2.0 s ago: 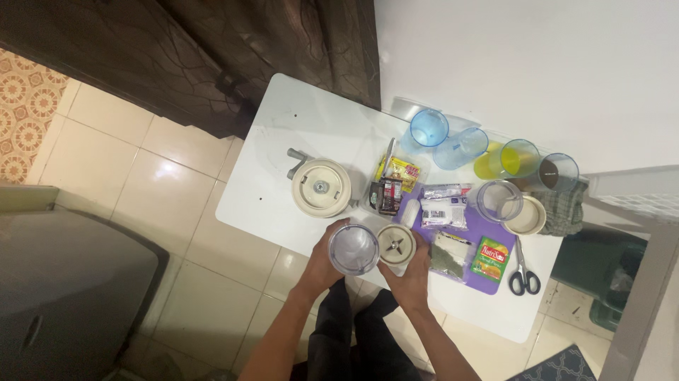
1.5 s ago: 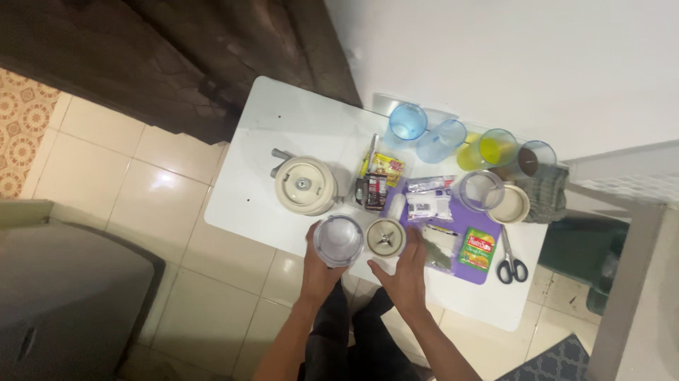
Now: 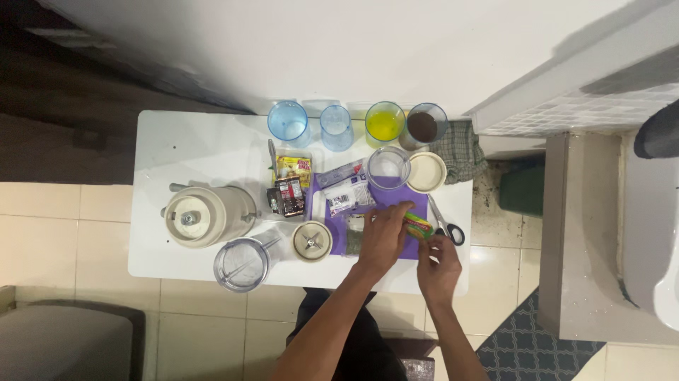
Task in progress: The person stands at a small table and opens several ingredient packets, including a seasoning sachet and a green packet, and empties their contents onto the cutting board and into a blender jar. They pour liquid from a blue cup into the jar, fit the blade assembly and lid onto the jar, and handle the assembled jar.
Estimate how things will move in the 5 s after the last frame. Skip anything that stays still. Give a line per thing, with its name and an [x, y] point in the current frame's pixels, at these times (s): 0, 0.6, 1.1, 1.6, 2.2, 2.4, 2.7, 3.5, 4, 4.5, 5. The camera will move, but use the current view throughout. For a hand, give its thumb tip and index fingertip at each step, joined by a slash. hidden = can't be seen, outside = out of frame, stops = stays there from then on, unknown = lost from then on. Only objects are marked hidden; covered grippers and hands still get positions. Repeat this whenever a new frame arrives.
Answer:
green seasoning sachet: [417, 225] [377, 239] [265, 251] [228, 267] [231, 271] [229, 271] [230, 270] [230, 273] [225, 274] [224, 277] [229, 272]
left hand: [404, 225]/[413, 205] [357, 234]/[369, 214] [234, 248]/[250, 235] [210, 278]/[207, 271] [217, 280]/[214, 272] [217, 281]/[214, 272] [217, 280]/[213, 272] [218, 282]/[213, 273] [215, 282]/[213, 274] [219, 281]/[215, 273] [220, 276]/[218, 267]
right hand: [423, 243]/[428, 241] [401, 238]/[397, 234] [301, 244]/[300, 239] [269, 261]/[268, 250] [263, 263]/[263, 252] [261, 265]/[262, 254] [259, 265]/[260, 252] [255, 268]/[253, 255] [245, 272]/[245, 262] [247, 274]/[246, 268] [247, 267]/[249, 261]

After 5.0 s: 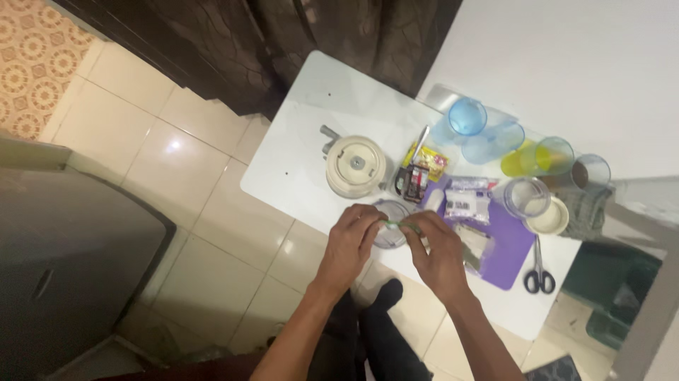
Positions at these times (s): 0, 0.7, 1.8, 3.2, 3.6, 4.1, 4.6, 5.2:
green seasoning sachet: [392, 224] [400, 225] [468, 235] [516, 259] stops
clear bag of dried green herbs: [473, 248] [473, 248] [473, 248] [473, 248] [493, 265] [498, 253] [470, 226] [432, 215]
left hand: [378, 225]/[382, 216] [382, 226]/[381, 213] [475, 253]/[465, 242] [468, 240]/[473, 236] [487, 240]/[488, 237] [483, 236]/[478, 232] [434, 225]/[429, 222] [380, 225]/[374, 218]
right hand: [402, 227]/[404, 223] [401, 230]/[405, 226] [465, 254]/[460, 241] [528, 274]/[533, 275] [493, 262]/[507, 249] [500, 264]/[503, 254] [477, 244]/[475, 228] [443, 231]/[448, 215]

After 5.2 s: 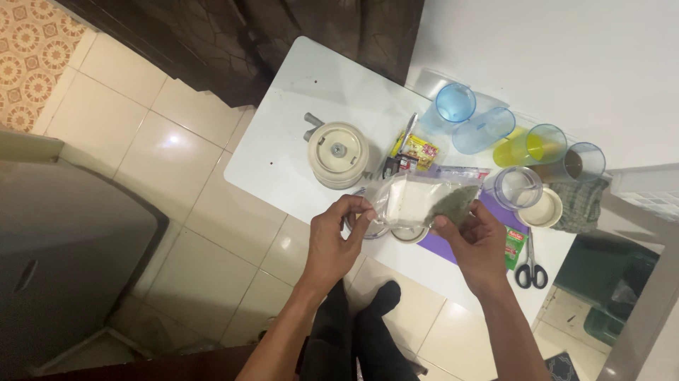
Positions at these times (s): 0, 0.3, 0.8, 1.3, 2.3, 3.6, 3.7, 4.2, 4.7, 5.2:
clear bag of dried green herbs: [426, 203] [421, 204] [416, 206] [414, 203] [411, 207] [404, 211] [403, 212] [402, 211] [401, 210] [419, 202]
right hand: [439, 220]/[444, 204] [432, 222]/[439, 204] [435, 221]/[436, 209] [429, 220]/[436, 205] [419, 223]/[426, 203] [415, 220]/[418, 211] [415, 221]/[420, 211] [411, 220]/[413, 205] [411, 218]/[412, 209] [424, 208]/[423, 201]

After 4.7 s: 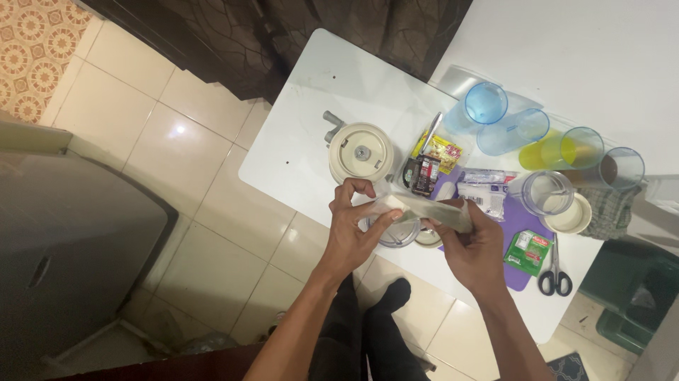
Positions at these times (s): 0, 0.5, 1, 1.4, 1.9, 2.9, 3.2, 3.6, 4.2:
clear bag of dried green herbs: [423, 211] [441, 203] [456, 198] [472, 208] [493, 232] [488, 245] [491, 245] [488, 256] [488, 258]
left hand: [399, 219]/[397, 210] [403, 217]/[397, 207] [445, 237]/[436, 204] [467, 227]/[467, 207] [510, 235]/[512, 220] [519, 231]/[525, 214] [525, 232]/[533, 215] [516, 234]/[520, 228] [517, 246]/[518, 233]
right hand: [433, 219]/[434, 209] [447, 209]/[445, 201] [465, 209]/[451, 207] [473, 223]/[458, 217] [535, 239]/[556, 216] [547, 257]/[541, 250] [547, 259]/[542, 250] [564, 263]/[570, 250] [557, 262]/[562, 254]

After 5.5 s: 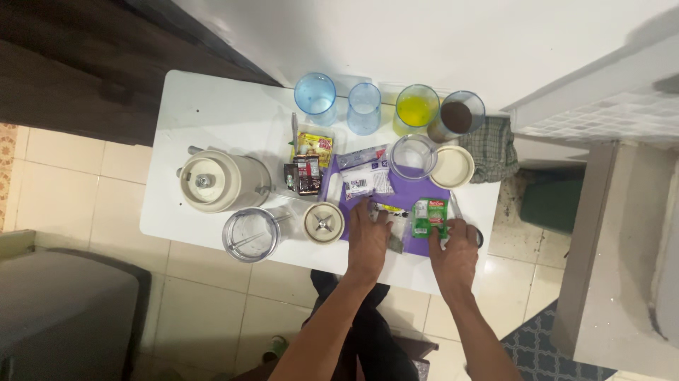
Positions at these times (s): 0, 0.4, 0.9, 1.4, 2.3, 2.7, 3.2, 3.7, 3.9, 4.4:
clear plastic tub of packets and utensils: [309, 162] [309, 162] [309, 162] [313, 155] [293, 141] [286, 137] [269, 120] [272, 114] stops
left hand: [390, 224]/[384, 211] [385, 225]/[377, 214] [289, 166]/[289, 171] [281, 171]/[287, 168] [268, 165]/[272, 170] [263, 163]/[271, 166] [254, 145]/[260, 143] [254, 140]/[260, 141] [272, 139]/[269, 131] [325, 190]/[313, 163]
right hand: [434, 231]/[447, 225] [411, 231]/[417, 226] [342, 188]/[347, 182] [324, 178]/[334, 168] [311, 156]/[312, 135] [302, 173]/[306, 158] [279, 157]/[281, 133] [282, 156]/[289, 123] [298, 164]/[302, 139] [348, 193]/[351, 180]

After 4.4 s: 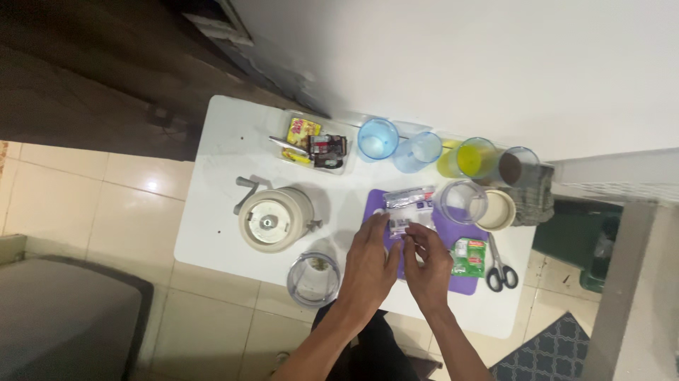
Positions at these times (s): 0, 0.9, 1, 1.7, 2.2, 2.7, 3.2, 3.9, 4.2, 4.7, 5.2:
blue plastic cup of water: [378, 140] [379, 137] [380, 136] [392, 160] [390, 229] [361, 284] [346, 295] [348, 298] [348, 299] [347, 298] [344, 294]
clear blender jar: [314, 278] [314, 278] [314, 278] [314, 278] [314, 278] [308, 289] stops
left hand: [397, 242]/[384, 212] [400, 150]/[352, 120] [400, 147]/[357, 114] [405, 176]/[368, 139] [396, 275]/[343, 221] [335, 314]/[285, 269] [331, 317]/[287, 271] stops
right hand: [408, 239]/[411, 226] [385, 177]/[399, 146] [385, 167]/[400, 138] [405, 166]/[400, 146] [371, 251]/[400, 206] [354, 307]/[360, 261] [349, 324]/[337, 273] [351, 326]/[332, 277] [353, 326]/[330, 277] [350, 324]/[325, 278] [349, 326]/[317, 279]

